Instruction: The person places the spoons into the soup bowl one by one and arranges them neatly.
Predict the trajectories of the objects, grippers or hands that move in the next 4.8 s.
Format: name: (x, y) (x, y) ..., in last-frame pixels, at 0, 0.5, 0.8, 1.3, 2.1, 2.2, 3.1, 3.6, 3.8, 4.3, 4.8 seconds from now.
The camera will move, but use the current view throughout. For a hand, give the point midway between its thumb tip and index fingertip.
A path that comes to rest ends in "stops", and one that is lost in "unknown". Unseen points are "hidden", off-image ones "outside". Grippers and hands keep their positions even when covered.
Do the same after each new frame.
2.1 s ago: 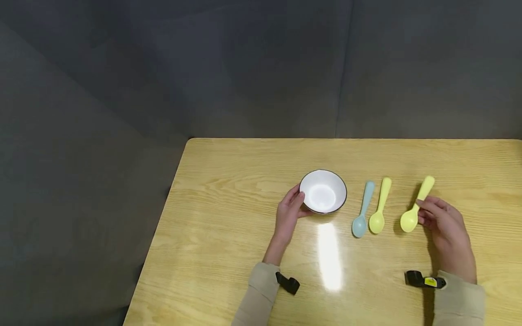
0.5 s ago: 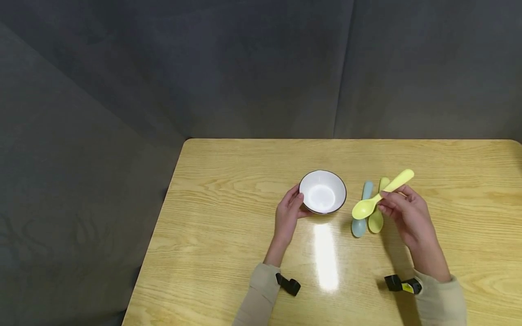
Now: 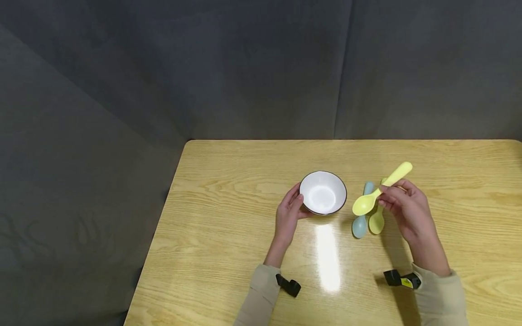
yellow plastic spoon: (382, 188) (377, 187) (374, 187) (369, 188) (360, 187) (357, 187) (337, 184) (324, 182) stops
right hand: (378, 185) (374, 184) (371, 184) (366, 184) (355, 184) (354, 184) (336, 182) (335, 182) (335, 182) (342, 181) (358, 185)

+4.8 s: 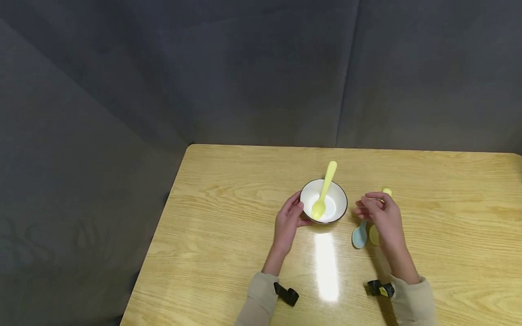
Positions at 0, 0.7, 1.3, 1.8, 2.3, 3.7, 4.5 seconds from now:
yellow plastic spoon: (379, 217) (379, 217) (379, 217) (379, 217) (388, 217) (397, 216) (398, 206)
right hand: (359, 194) (388, 201) (393, 203) (384, 208) (378, 211) (381, 210) (389, 198)

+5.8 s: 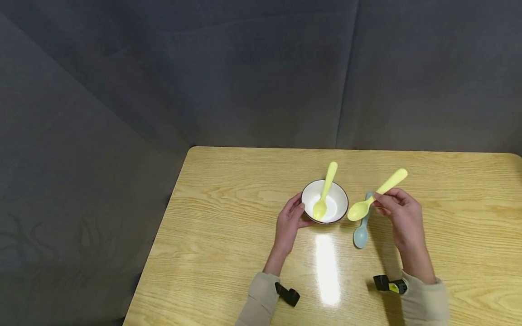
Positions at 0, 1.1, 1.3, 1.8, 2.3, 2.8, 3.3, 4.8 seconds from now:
yellow plastic spoon: (378, 195) (360, 196) (361, 197) (360, 197) (363, 197) (365, 195) (361, 195) (338, 197)
right hand: (371, 193) (355, 194) (356, 194) (355, 194) (358, 194) (359, 192) (355, 192) (344, 192)

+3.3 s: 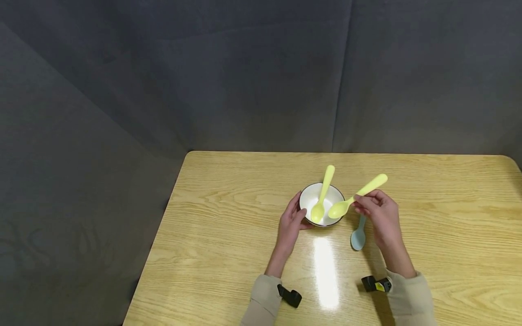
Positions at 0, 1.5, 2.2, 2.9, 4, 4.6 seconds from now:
yellow plastic spoon: (357, 197) (335, 199) stops
right hand: (352, 194) (341, 194) (350, 192) (371, 202) (368, 206) (364, 207)

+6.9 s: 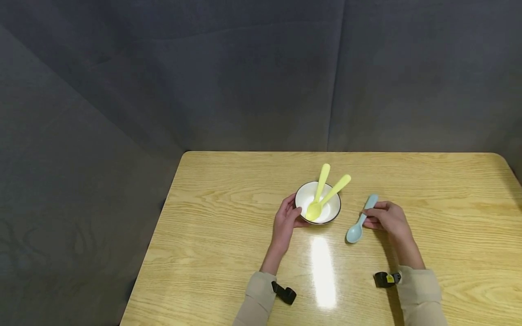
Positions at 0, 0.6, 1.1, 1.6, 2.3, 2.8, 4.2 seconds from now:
light blue plastic spoon: (362, 218) (361, 217) (361, 217) (361, 217) (362, 218) (371, 207) (368, 195)
right hand: (360, 207) (360, 205) (360, 206) (359, 206) (361, 206) (372, 197) (370, 187)

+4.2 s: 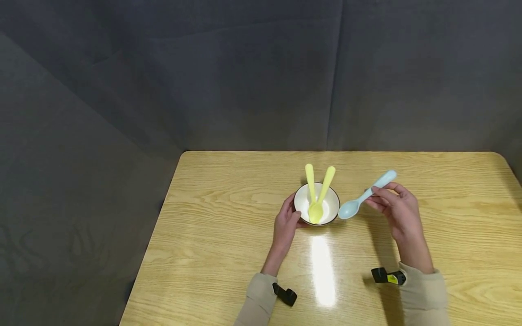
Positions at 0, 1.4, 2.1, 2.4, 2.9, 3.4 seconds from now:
light blue plastic spoon: (367, 195) (343, 201) (341, 201) (341, 200) (340, 199) (333, 200)
right hand: (369, 187) (345, 194) (344, 194) stops

